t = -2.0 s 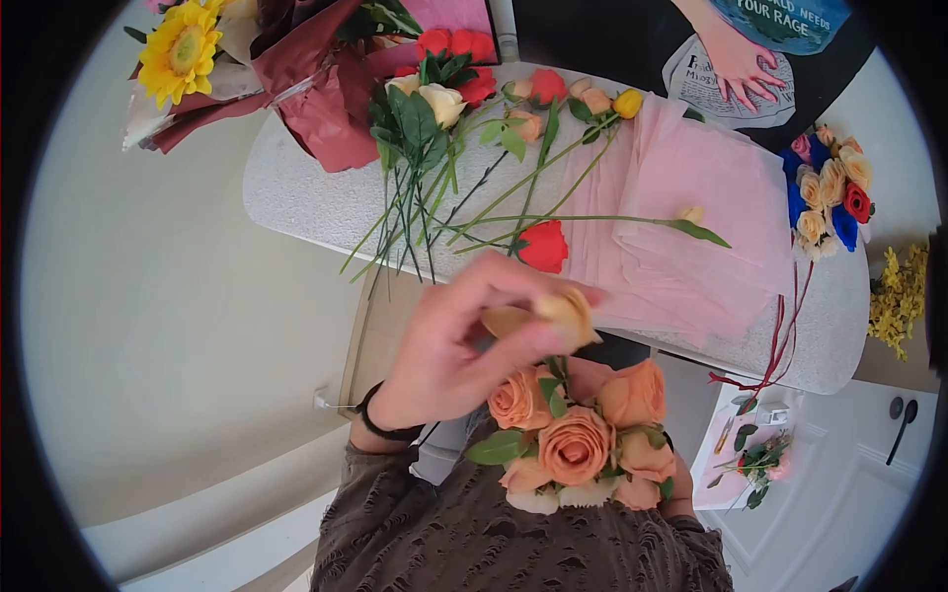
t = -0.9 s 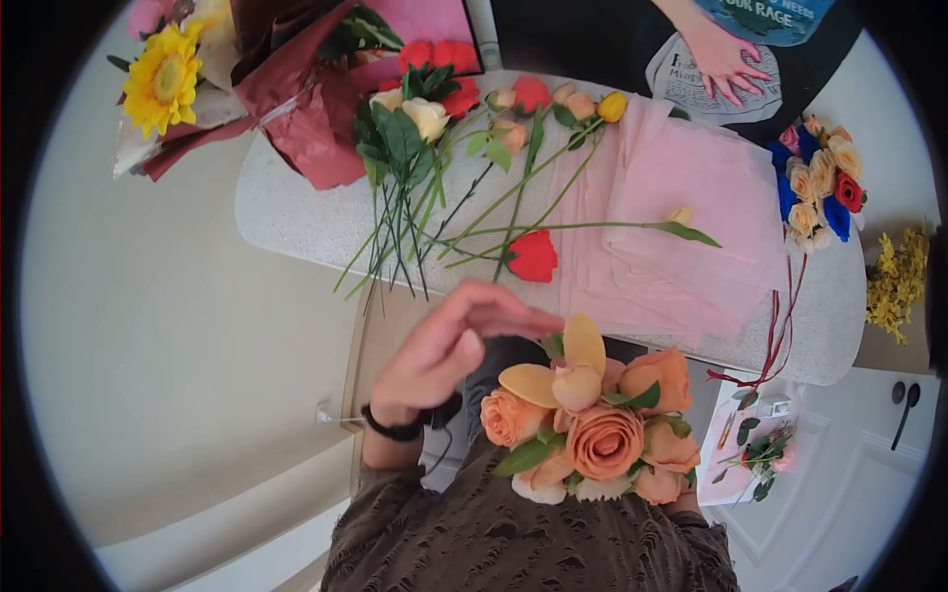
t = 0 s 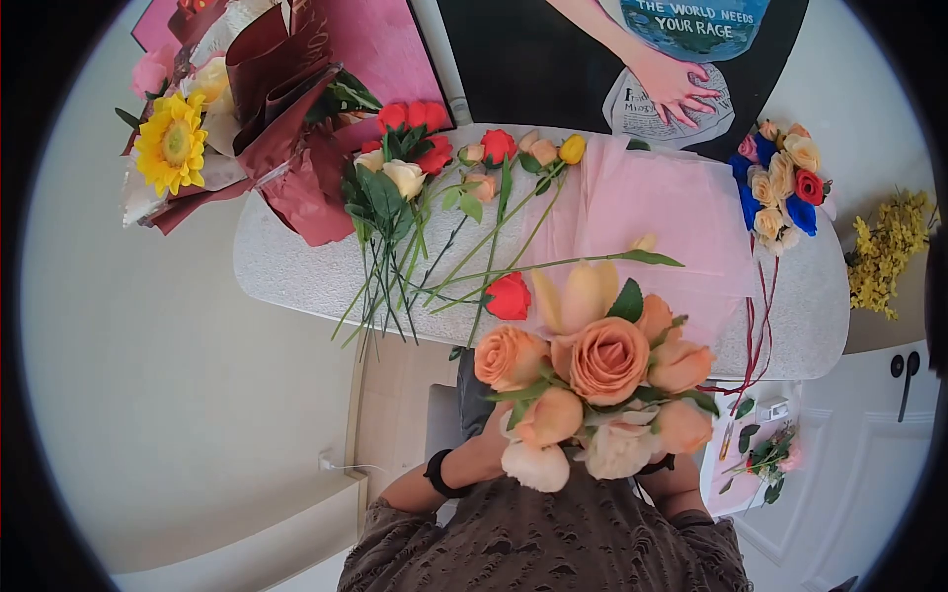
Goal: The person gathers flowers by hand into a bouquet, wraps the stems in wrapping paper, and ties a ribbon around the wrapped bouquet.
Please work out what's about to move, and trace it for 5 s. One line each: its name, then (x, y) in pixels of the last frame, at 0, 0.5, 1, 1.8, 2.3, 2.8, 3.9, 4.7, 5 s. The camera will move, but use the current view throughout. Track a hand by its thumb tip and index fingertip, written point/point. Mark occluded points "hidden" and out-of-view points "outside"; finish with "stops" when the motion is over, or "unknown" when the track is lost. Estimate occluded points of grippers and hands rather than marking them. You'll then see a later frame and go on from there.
peach and cream flower bouquet: (595, 377) (651, 381) (654, 374) (644, 387) (654, 379) (644, 378) (685, 337) (677, 377) (663, 365)
left hand: (577, 430)/(587, 398) (556, 431)/(562, 410) (538, 411)/(536, 373) (538, 434)/(542, 395) (625, 492)/(643, 413) (611, 474)/(629, 406) (671, 384)/(720, 319) (677, 408)/(710, 359) (675, 396)/(707, 335)
right hand: (539, 396)/(526, 352) (548, 387)/(538, 342) (541, 393)/(532, 350) (550, 392)/(548, 352) (561, 395)/(566, 358) (559, 392)/(568, 359) (588, 372)/(586, 342) (607, 356)/(574, 350) (626, 357)/(587, 355)

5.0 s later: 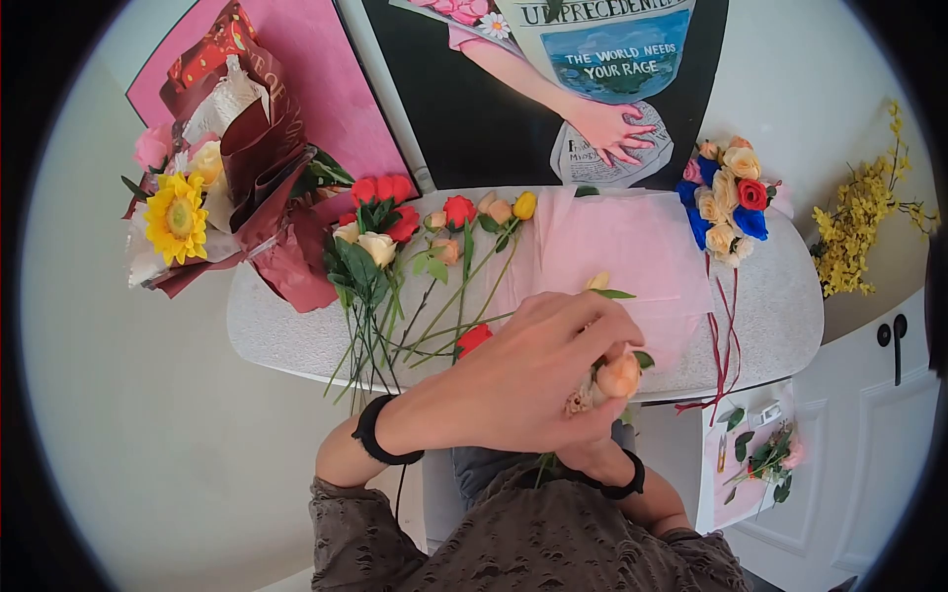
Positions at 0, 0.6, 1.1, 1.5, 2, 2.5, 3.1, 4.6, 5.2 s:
peach and cream flower bouquet: (610, 385) (615, 373) (646, 358) (667, 351) (660, 356) (706, 359) (721, 367) (717, 329) (688, 313)
pale yellow tulip with long leaf: (507, 315) (507, 315) (507, 315) (507, 315) (507, 315) (507, 315) (470, 211) (411, 242) (411, 242)
pink wrapping paper sheet: (622, 259) (622, 259) (622, 259) (622, 259) (622, 259) (622, 259) (622, 259) (615, 284) (606, 307)
left hand: (609, 406)/(628, 350) (504, 383)/(498, 342) (578, 432)/(573, 426) (596, 430)/(595, 434) (619, 449)/(616, 405) (525, 385)/(520, 371) (447, 248)/(442, 243) (581, 339)/(564, 320) (617, 383)/(631, 309)
right hand: (584, 385)/(551, 389) (611, 391)/(572, 404) (593, 395)/(583, 378) (650, 362)/(631, 382) (642, 373)/(618, 365) (710, 372)/(668, 359) (726, 374)/(689, 369) (723, 340)/(705, 312) (678, 323)/(664, 305)

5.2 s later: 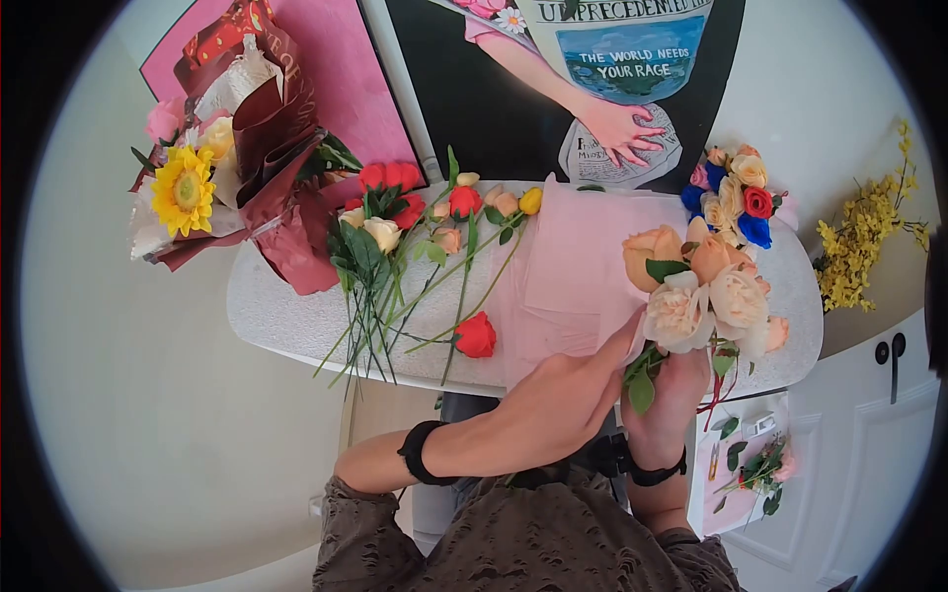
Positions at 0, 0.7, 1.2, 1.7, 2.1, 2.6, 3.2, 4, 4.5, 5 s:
peach and cream flower bouquet: (689, 311) (707, 307) (700, 294) (609, 277) (564, 305) (567, 302) (568, 309) (578, 305) (586, 303) (588, 288)
pink wrapping paper sheet: (607, 303) (615, 318) (610, 317) (575, 406) (554, 409) (545, 416) (549, 428) (538, 442) (537, 455) (538, 410)
left hand: (615, 377)/(632, 303) (629, 383)/(649, 344) (618, 373)/(636, 333) (588, 327)/(587, 310) (546, 338)/(552, 323) (537, 365)/(543, 359) (539, 375)/(535, 333) (529, 393)/(533, 381) (528, 394)/(523, 379) (500, 397)/(504, 359)
right hand: (678, 320)/(665, 301) (662, 327)/(656, 303) (662, 304)/(645, 284) (612, 305)/(607, 294) (603, 327)/(604, 298) (558, 344)/(558, 342) (582, 340)/(561, 313) (558, 363)/(558, 359) (562, 367)/(566, 369) (570, 343)/(561, 323)

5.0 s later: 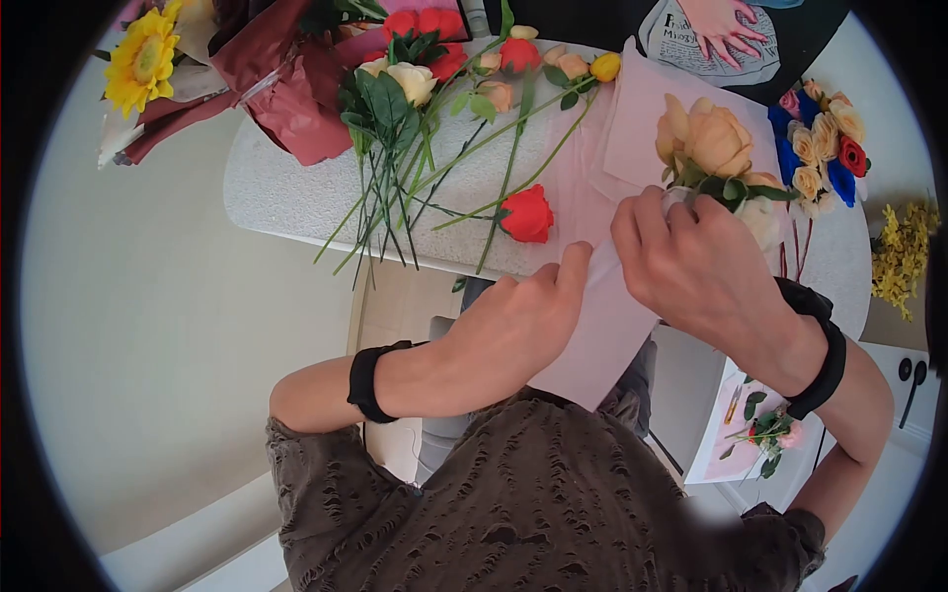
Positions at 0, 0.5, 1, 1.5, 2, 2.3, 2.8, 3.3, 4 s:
peach and cream flower bouquet: (704, 181) (688, 147) (655, 74) (381, 127) (333, 148) (287, 153) (317, 123) (324, 137) (305, 181)
pink wrapping paper sheet: (604, 326) (607, 319) (655, 316) (593, 137) (595, 121) (557, 132) (542, 236) (562, 150) (518, 214)
left hand: (563, 303)/(574, 252) (635, 301)/(615, 229) (632, 287)/(606, 289) (618, 191)/(629, 234) (516, 173)/(519, 159) (450, 179)/(429, 120) (440, 193)/(449, 150) (402, 135)/(444, 119) (363, 202)/(437, 141)
right hand: (667, 246)/(662, 217) (674, 235)/(653, 194) (684, 223)/(654, 163) (652, 269)/(682, 222) (659, 304)/(654, 250) (650, 315)/(655, 279) (637, 349)/(632, 379) (589, 305)/(611, 288) (618, 299)/(600, 266)

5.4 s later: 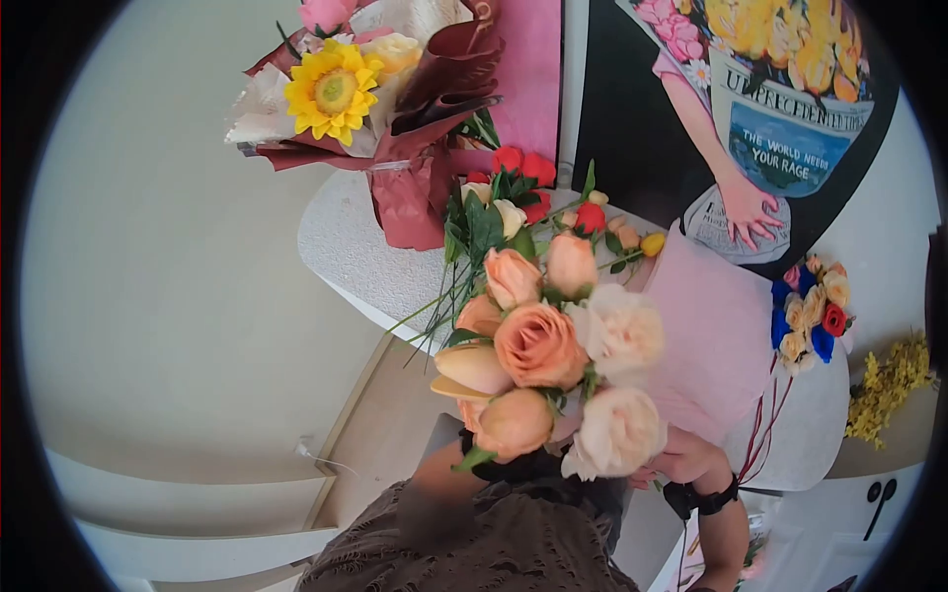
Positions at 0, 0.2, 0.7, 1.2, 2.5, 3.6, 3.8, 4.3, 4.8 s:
peach and cream flower bouquet: (545, 363) (537, 361) (546, 361) (538, 347) (534, 345) (480, 322) (489, 346) (539, 311) (536, 343)
pink wrapping paper sheet: (659, 400) (632, 435) (646, 400) (632, 387) (602, 405) (631, 394) (628, 406) (623, 408) (630, 442)
left hand: (577, 352)/(574, 325) (577, 377)/(569, 347) (601, 378)/(584, 349) (594, 384)/(596, 382) (558, 391)/(568, 387) (533, 336)/(564, 335) (565, 357)/(594, 356) (599, 346)/(637, 324) (582, 365)/(603, 393)
right hand: (631, 459)/(640, 479) (641, 434)/(651, 427) (620, 425)/(643, 415) (634, 411)/(636, 393) (613, 430)/(621, 397) (668, 449)/(695, 392) (626, 426)/(653, 376) (617, 443)/(626, 429) (607, 468)/(602, 451)

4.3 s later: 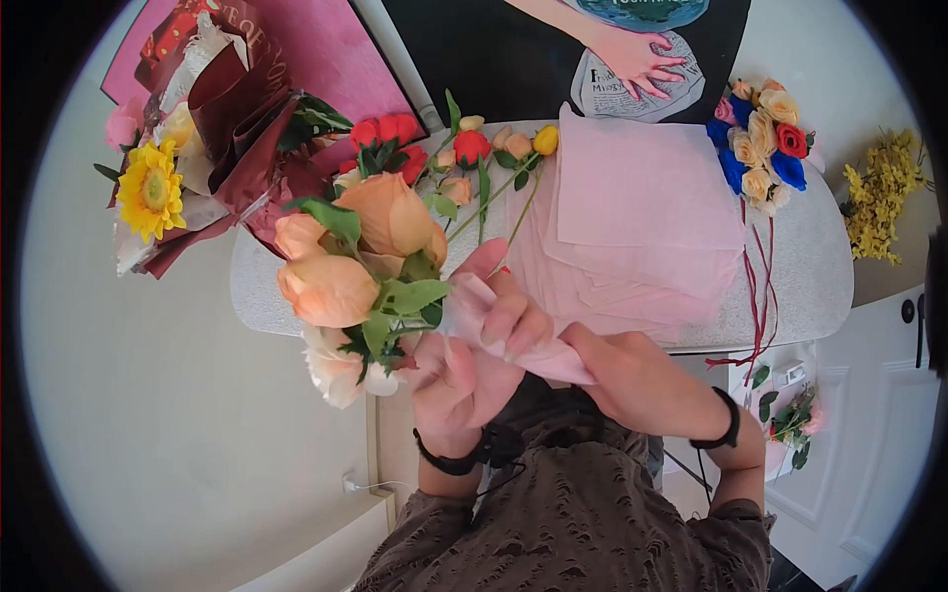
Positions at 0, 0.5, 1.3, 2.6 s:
peach and cream flower bouquet: (385, 289) (395, 326) (428, 312) (461, 305)
pink wrapping paper sheet: (541, 351) (565, 388) (577, 354) (614, 355)
left hand: (433, 308)/(489, 252) (425, 339)/(471, 359) (504, 298)/(509, 270) (555, 342)/(556, 322)
right hand: (572, 381)/(576, 362) (566, 418)/(560, 396) (588, 384)/(578, 321) (640, 372)/(628, 346)

